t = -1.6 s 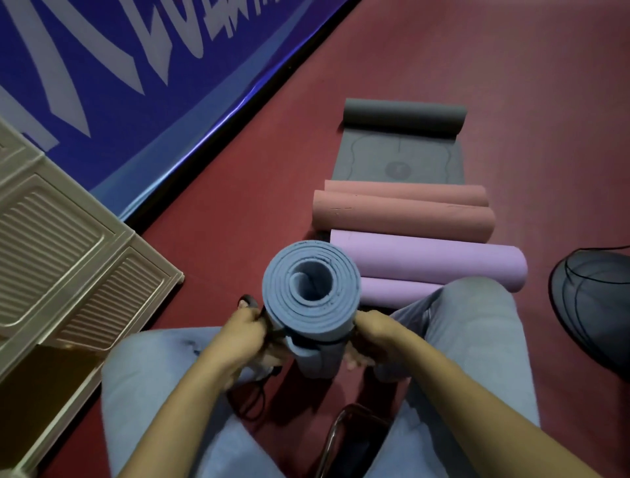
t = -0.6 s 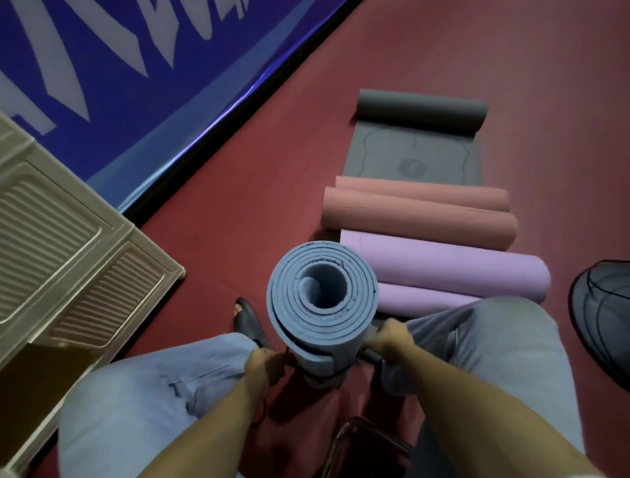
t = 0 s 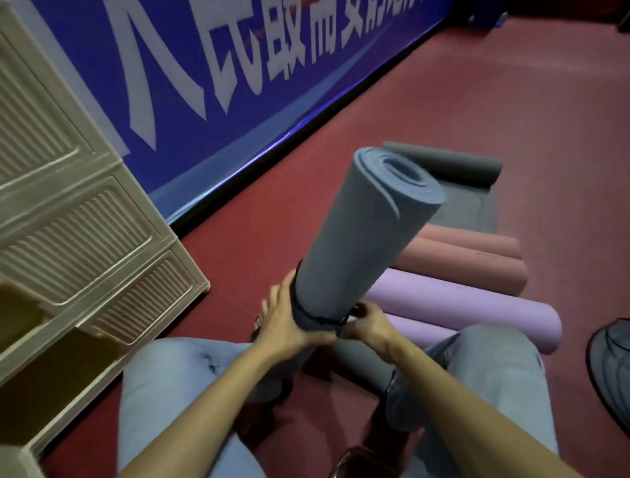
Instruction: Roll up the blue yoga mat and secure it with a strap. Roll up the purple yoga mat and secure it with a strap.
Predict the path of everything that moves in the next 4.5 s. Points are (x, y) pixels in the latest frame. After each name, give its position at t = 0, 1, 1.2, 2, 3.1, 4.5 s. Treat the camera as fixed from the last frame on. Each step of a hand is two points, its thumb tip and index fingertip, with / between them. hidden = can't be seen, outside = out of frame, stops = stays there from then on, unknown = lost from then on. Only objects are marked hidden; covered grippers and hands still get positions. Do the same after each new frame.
blue yoga mat: (345, 266) (194, 357) (213, 290) (238, 277) stops
black cord strap: (320, 319) (201, 353) (199, 348) (191, 330) stops
purple yoga mat: (458, 309) (458, 309) (458, 309) (458, 309) (432, 304) (429, 309)
left hand: (335, 344)/(302, 272) (200, 315)/(178, 302) (274, 262)/(264, 249) (393, 302)/(382, 302) (362, 329)/(369, 312) (346, 291)/(353, 289)
right hand: (341, 335)/(336, 314) (355, 282)/(351, 289) (372, 281)/(372, 288) (422, 313)/(426, 318) (375, 291)/(380, 300) (473, 318)/(478, 301)

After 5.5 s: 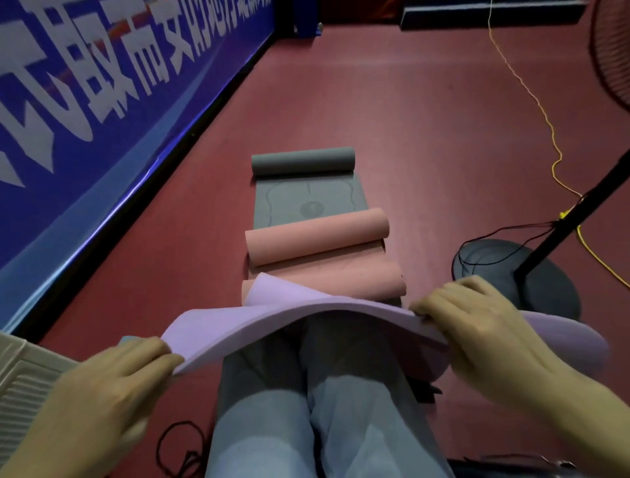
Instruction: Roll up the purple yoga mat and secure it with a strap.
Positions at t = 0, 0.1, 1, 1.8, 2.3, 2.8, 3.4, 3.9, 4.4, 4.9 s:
purple yoga mat: (319, 316) (319, 319) (336, 316) (327, 334) (315, 338) (324, 328) (308, 346) (333, 355) stops

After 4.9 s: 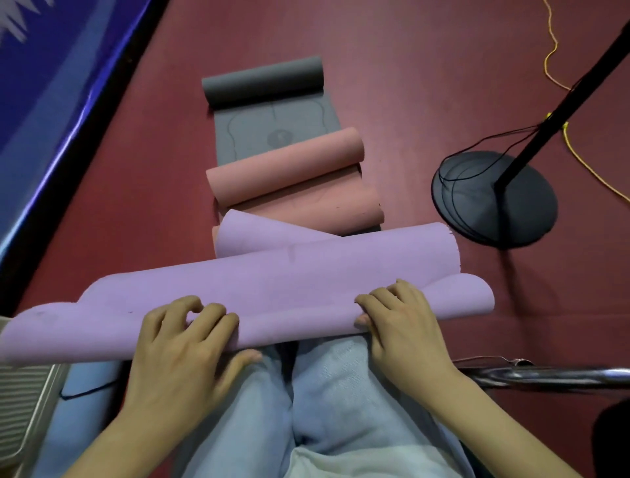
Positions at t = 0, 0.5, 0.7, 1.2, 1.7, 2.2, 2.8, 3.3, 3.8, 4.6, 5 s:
purple yoga mat: (281, 291) (287, 280) (287, 283) (277, 289) (278, 282) (274, 274) (283, 270) (279, 266) (285, 283) (281, 311) (277, 303)
left hand: (253, 344)/(221, 331) (249, 294)/(237, 310) (242, 289)/(243, 296) (243, 301)/(220, 305) (264, 336)/(220, 320) (256, 296)/(229, 295) (255, 289)/(229, 286) (251, 328)/(231, 286) (230, 339)/(235, 311) (237, 412)/(250, 366) (244, 400)/(254, 355)
right hand: (369, 312)/(368, 311) (343, 311)/(363, 306) (352, 305)/(363, 305) (336, 308)/(346, 300) (334, 312)/(346, 313) (326, 307)/(328, 288) (330, 271)/(334, 271) (303, 278)/(324, 267) (345, 318)/(338, 288) (332, 381)/(308, 347) (330, 381)/(304, 342)

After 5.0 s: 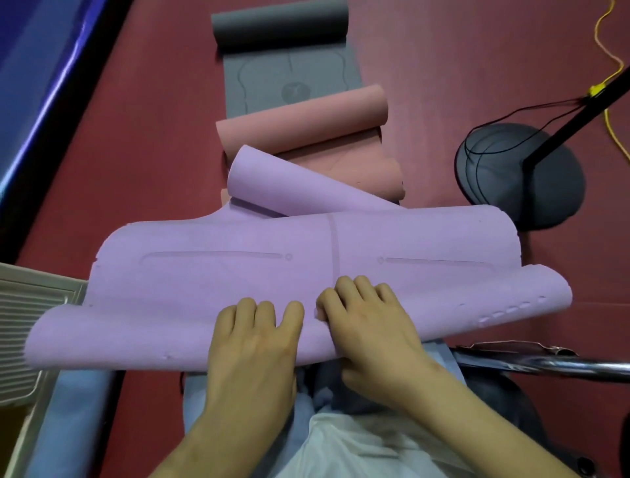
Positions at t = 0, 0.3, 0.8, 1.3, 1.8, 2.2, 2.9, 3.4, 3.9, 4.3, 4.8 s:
purple yoga mat: (307, 274) (303, 272) (305, 266) (312, 258) (306, 257) (307, 248) (310, 237) (312, 255) (303, 287) (309, 272) (310, 264)
left hand: (270, 370)/(281, 326) (269, 366)/(280, 327) (267, 334)/(286, 288) (295, 306)/(297, 269) (263, 318)/(281, 279) (265, 292)/(276, 267) (274, 258)/(283, 233) (280, 294)/(294, 266) (245, 388)/(270, 348) (264, 365)/(291, 303) (268, 301)/(280, 284)
right hand: (364, 359)/(335, 316) (334, 342)/(316, 303) (333, 332)/(329, 286) (336, 333)/(338, 280) (350, 304)/(332, 263) (346, 307)/(321, 258) (331, 276)/(329, 244) (361, 310)/(342, 275) (355, 380)/(336, 334) (340, 344)/(322, 307) (337, 348)/(327, 307)

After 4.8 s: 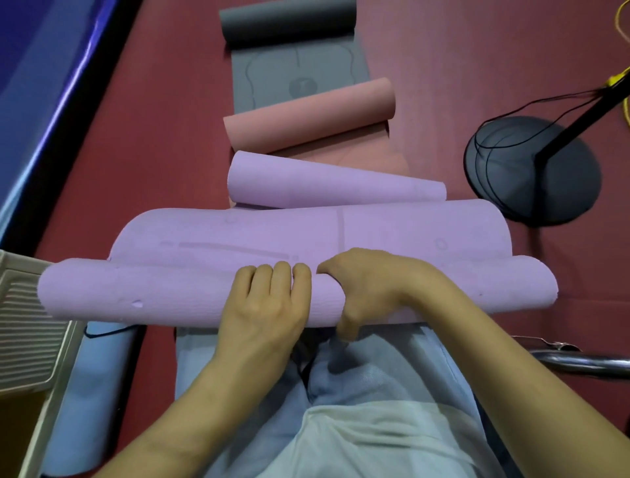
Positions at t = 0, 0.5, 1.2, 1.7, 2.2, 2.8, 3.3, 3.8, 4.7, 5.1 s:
purple yoga mat: (310, 256) (312, 251) (315, 244) (321, 230) (317, 225) (317, 215) (315, 212) (318, 257) (319, 260) (327, 255)
left hand: (269, 291)/(281, 275) (283, 284)/(290, 258) (293, 282)/(300, 240) (271, 289)/(291, 249) (288, 246)/(300, 221) (300, 244)/(305, 197) (291, 236)/(293, 197) (266, 329)/(284, 285) (309, 350)/(301, 301) (320, 340)/(314, 280)
right hand: (337, 339)/(327, 298) (345, 310)/(331, 264) (343, 298)/(323, 253) (342, 290)/(320, 244) (334, 260)/(330, 223) (343, 239)/(329, 202) (334, 249)/(320, 201) (345, 289)/(327, 253) (346, 323)/(334, 283) (353, 327)/(332, 274)

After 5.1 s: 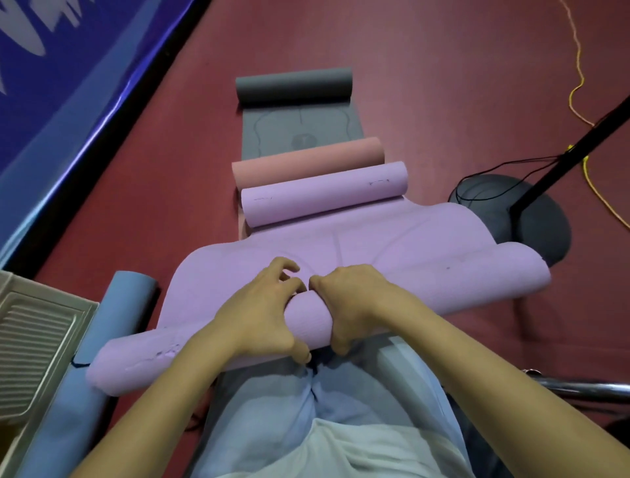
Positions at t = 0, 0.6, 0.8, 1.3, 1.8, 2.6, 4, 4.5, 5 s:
purple yoga mat: (320, 281) (312, 276) (308, 272) (317, 266) (318, 258) (323, 250) (328, 296) (326, 284) (323, 276)
left hand: (310, 356)/(307, 304) (292, 323)/(290, 281) (293, 327)/(282, 282) (300, 323)/(297, 280) (306, 308)/(289, 262) (288, 293)/(275, 255) (278, 362)/(274, 307) (283, 323)/(277, 279) (287, 320)/(276, 270)
right hand: (341, 347)/(323, 299) (324, 334)/(321, 293) (317, 318)/(318, 276) (354, 305)/(334, 259) (352, 304)/(327, 251) (377, 287)/(358, 227) (393, 336)/(381, 281) (398, 318)/(371, 274) (374, 311)/(365, 252)

